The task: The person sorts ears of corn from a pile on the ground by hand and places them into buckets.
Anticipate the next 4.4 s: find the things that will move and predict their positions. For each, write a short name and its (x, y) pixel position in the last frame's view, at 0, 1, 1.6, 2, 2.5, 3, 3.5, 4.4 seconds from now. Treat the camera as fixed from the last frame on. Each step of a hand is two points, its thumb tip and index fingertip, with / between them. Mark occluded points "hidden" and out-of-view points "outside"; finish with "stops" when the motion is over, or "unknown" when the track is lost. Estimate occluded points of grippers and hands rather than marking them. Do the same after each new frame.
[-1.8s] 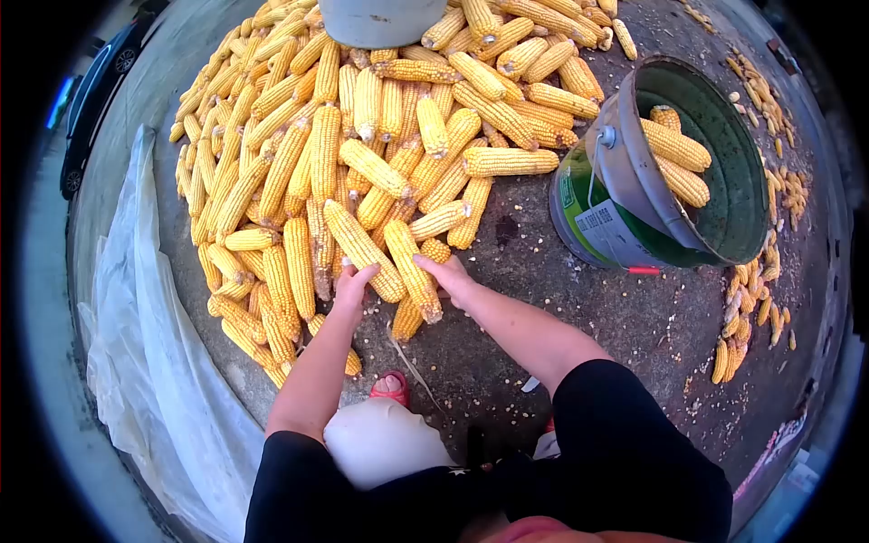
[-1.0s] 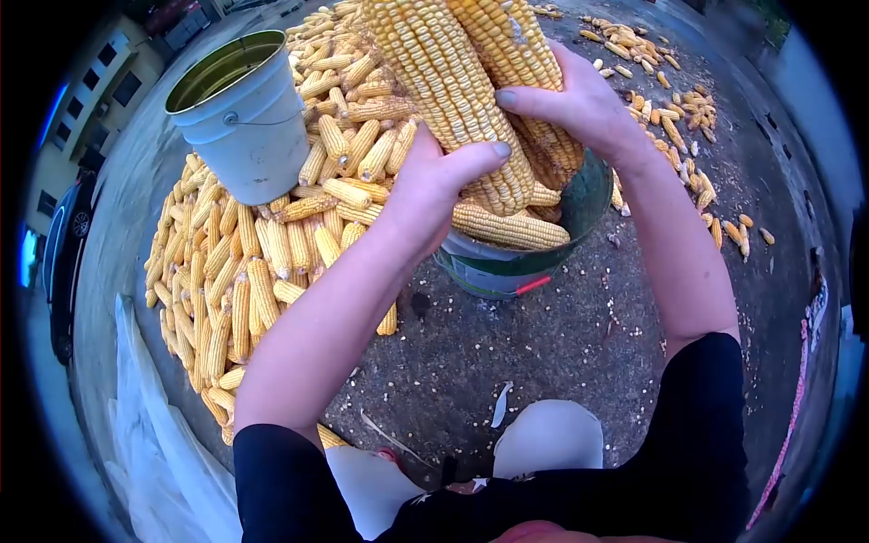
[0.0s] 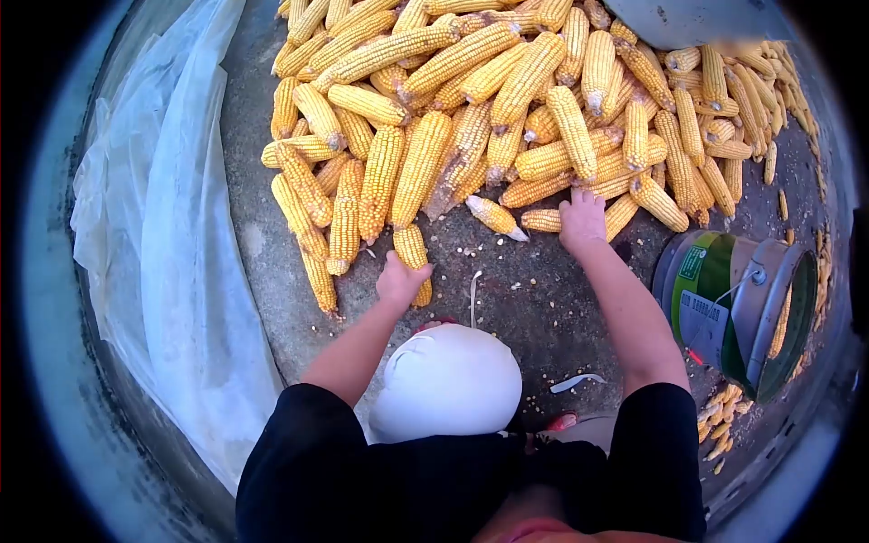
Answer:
bunch of corn ears: hidden (391, 166) (403, 202) (484, 188) hidden (796, 347) (790, 341) (787, 326)
left hand: (426, 269)/(399, 262) (360, 186)/(366, 171) (345, 210)/(372, 205) (412, 225)/(436, 168) unknown
right hand: (567, 222)/(570, 209) (428, 152)/(443, 169) (416, 218)/(445, 182) (506, 220)/(529, 158) unknown

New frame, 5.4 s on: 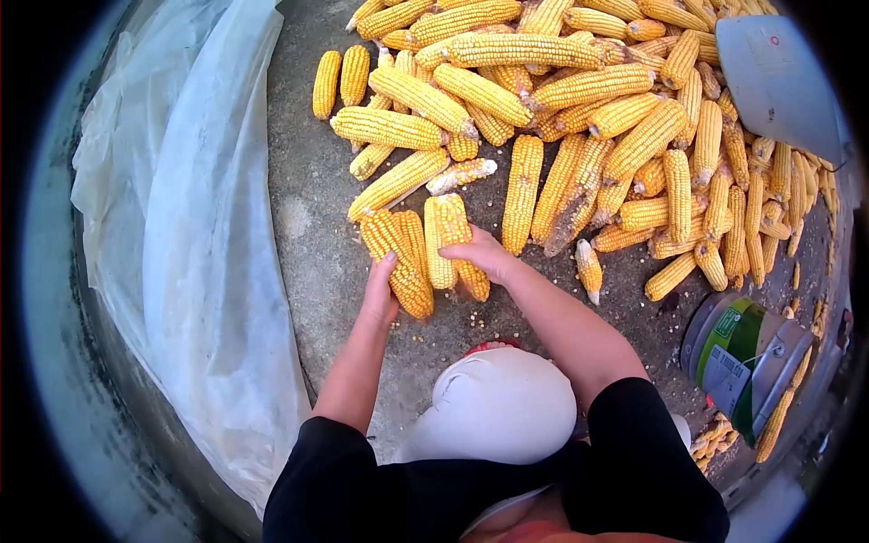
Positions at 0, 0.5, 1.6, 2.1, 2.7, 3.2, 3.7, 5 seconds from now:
green-labelled metal bucket: (747, 360) (747, 360) (747, 360) (757, 353) (746, 364) (741, 387) (732, 388) (732, 388)
bunch of corn ears: (424, 252) (822, 347) (796, 411) (787, 407) (784, 422) (772, 443) (773, 432) (773, 432)
small corn ear with white tip: (588, 269) (588, 269) (588, 269) (588, 269) (588, 269) (588, 269) (588, 269) (597, 289)
left hand: (392, 252)/(399, 241) (809, 386)/(810, 308) (809, 421)/(824, 385) (815, 407)/(830, 373) (779, 429)/(776, 403) (756, 451)/(755, 424) (715, 425)/(706, 398) (588, 285)/(600, 263)
right hand: (441, 252)/(440, 233) (812, 424)/(830, 368) (788, 439)/(786, 426) (772, 437)/(769, 424) (779, 430)/(775, 426) (779, 448)/(791, 432) (794, 443)/(803, 431) (605, 308)/(618, 288)

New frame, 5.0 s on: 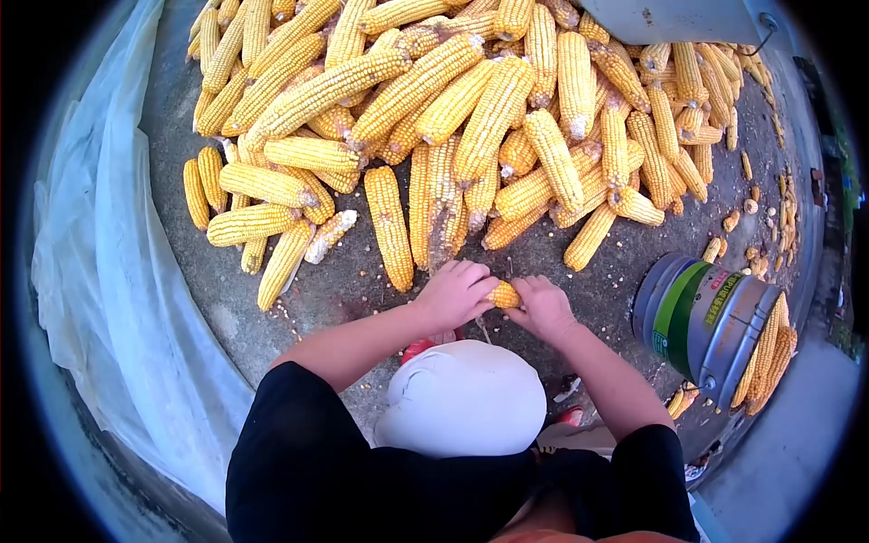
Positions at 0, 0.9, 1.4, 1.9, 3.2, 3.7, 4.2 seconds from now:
white metal bucket: (672, 19) (672, 19) (672, 19) outside (778, 185) stops
corn ear with rotten tip: (443, 204) (408, 273) (796, 234) hidden hidden hidden hidden
long yellow corn ear: (494, 118) (494, 118) (494, 118) (501, 152) (753, 83) hidden (836, 177)
left hand: (483, 300)/(486, 274) (357, 293)/(397, 299) (423, 242)/(425, 228) (460, 225)/(434, 185) (602, 94)/(569, 58) (765, 163)/(742, 123) (711, 65)/(678, 44)
right hand: (516, 309)/(524, 284) (456, 255)/(428, 216) (798, 274)/(819, 250) unknown

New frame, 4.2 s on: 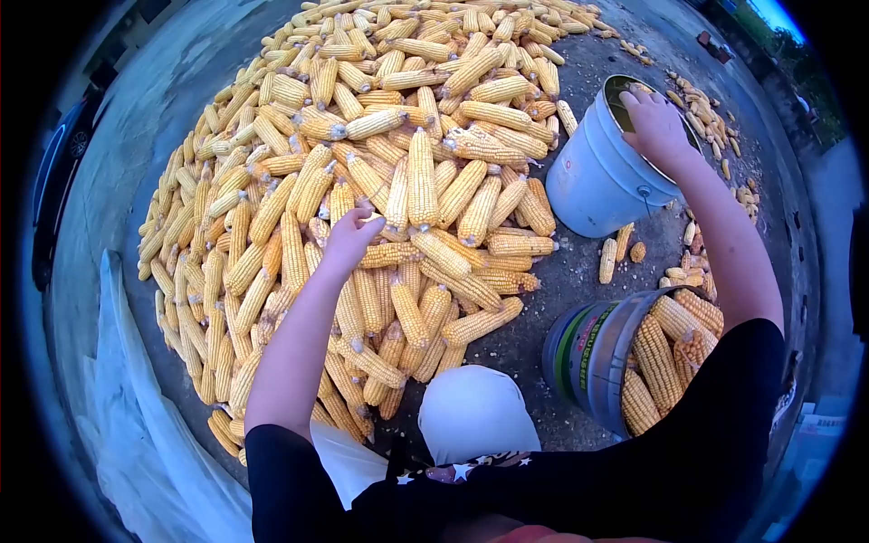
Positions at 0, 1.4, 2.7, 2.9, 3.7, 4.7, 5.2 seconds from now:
bunch of corn ears: hidden hidden (458, 251) (492, 181) hidden hidden hidden
pair of corn ears: hidden hidden hidden hidden (501, 208) (498, 208) (577, 93)
left hand: (388, 214)/(372, 210) (659, 41)/(621, 40) (473, 256)/(468, 254) (504, 184)/(495, 183) (484, 245)/(476, 228) (450, 385)/(452, 374) (418, 394)/(416, 390)
right hand: (618, 136)/(619, 108) (690, 118)/(657, 90) (476, 255)/(469, 238) (505, 187)/(495, 168) (509, 196)/(529, 181) (495, 198)/(528, 196) (616, 86)/(589, 76)

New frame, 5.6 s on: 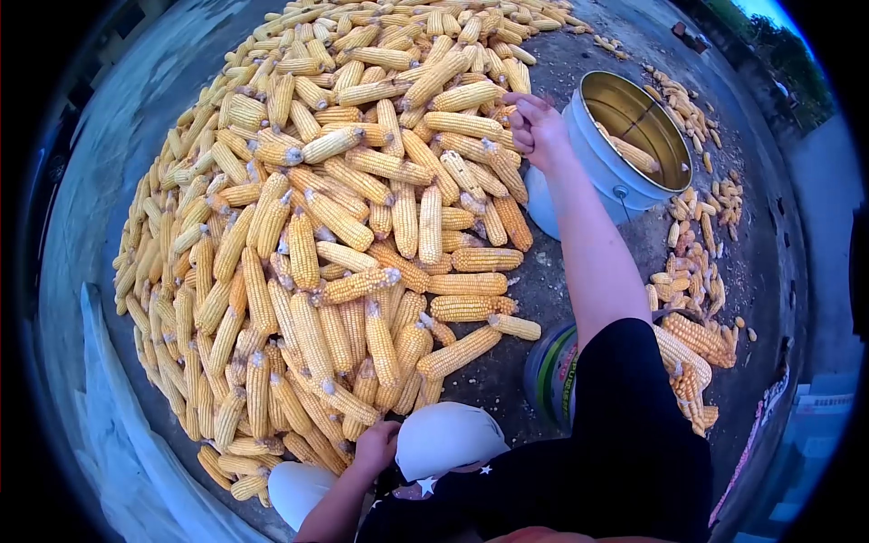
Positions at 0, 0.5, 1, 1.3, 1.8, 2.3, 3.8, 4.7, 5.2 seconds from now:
pale spotted corn ear: (463, 175) (463, 175) (463, 175) (463, 175) (463, 175) (459, 143) hidden hidden hidden
left hand: (402, 437)/(400, 430) (390, 450)/(387, 446) (362, 298)/(355, 269) (361, 295)/(349, 267) (361, 294)/(350, 266) (361, 293)/(350, 265) (361, 293)/(348, 266) (468, 386)/(466, 376) (451, 348)/(447, 334)
right hand: (527, 111)/(512, 104) (491, 151)/(497, 127) (575, 80)/(569, 53) (467, 205)/(480, 189) (500, 210)/(501, 184) (498, 155)/(495, 140) (499, 246)/(510, 220) (488, 270)/(500, 245) (474, 295)/(469, 307)

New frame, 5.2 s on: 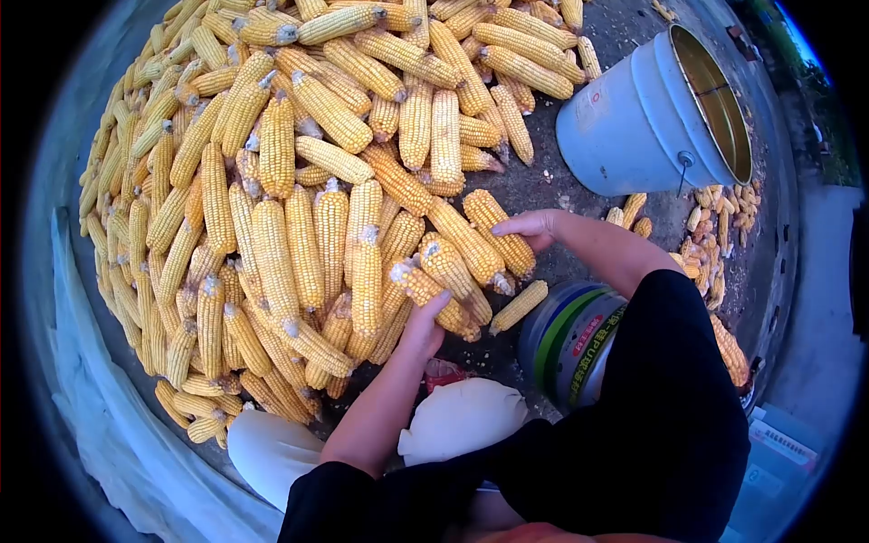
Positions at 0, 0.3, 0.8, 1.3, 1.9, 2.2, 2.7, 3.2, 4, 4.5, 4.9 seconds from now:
bunch of corn ears: (462, 265) (447, 281) (522, 216) (695, 97) (688, 99) (688, 99) (688, 99) (688, 99) hidden hidden hidden
bunch of corn ears: hidden hidden hidden hidden (473, 124) (480, 139) (463, 159) (464, 156) (788, 142) (711, 92) (703, 85)
pale yellow corn ear: hidden hidden hidden hidden (423, 116) (441, 117) (420, 113) (411, 133) hidden (278, 176) (285, 298)
left hand: (451, 293)/(446, 273) (420, 320)/(434, 296) (573, 312)/(576, 230) (713, 97)/(660, 63) (437, 137)/(405, 126) (480, 138)/(453, 137) (437, 130)/(415, 133) (435, 172)/(401, 121) unknown
right hand: (489, 230)/(476, 243) (482, 268)/(468, 280) (662, 305)/(617, 227) (765, 96)/(777, 92) (506, 125)/(513, 129) (490, 121)/(493, 115) (493, 152)/(471, 153) (464, 179)/(471, 157) (833, 161)/(818, 159) (747, 131)/(753, 134) (746, 97)/(739, 95)

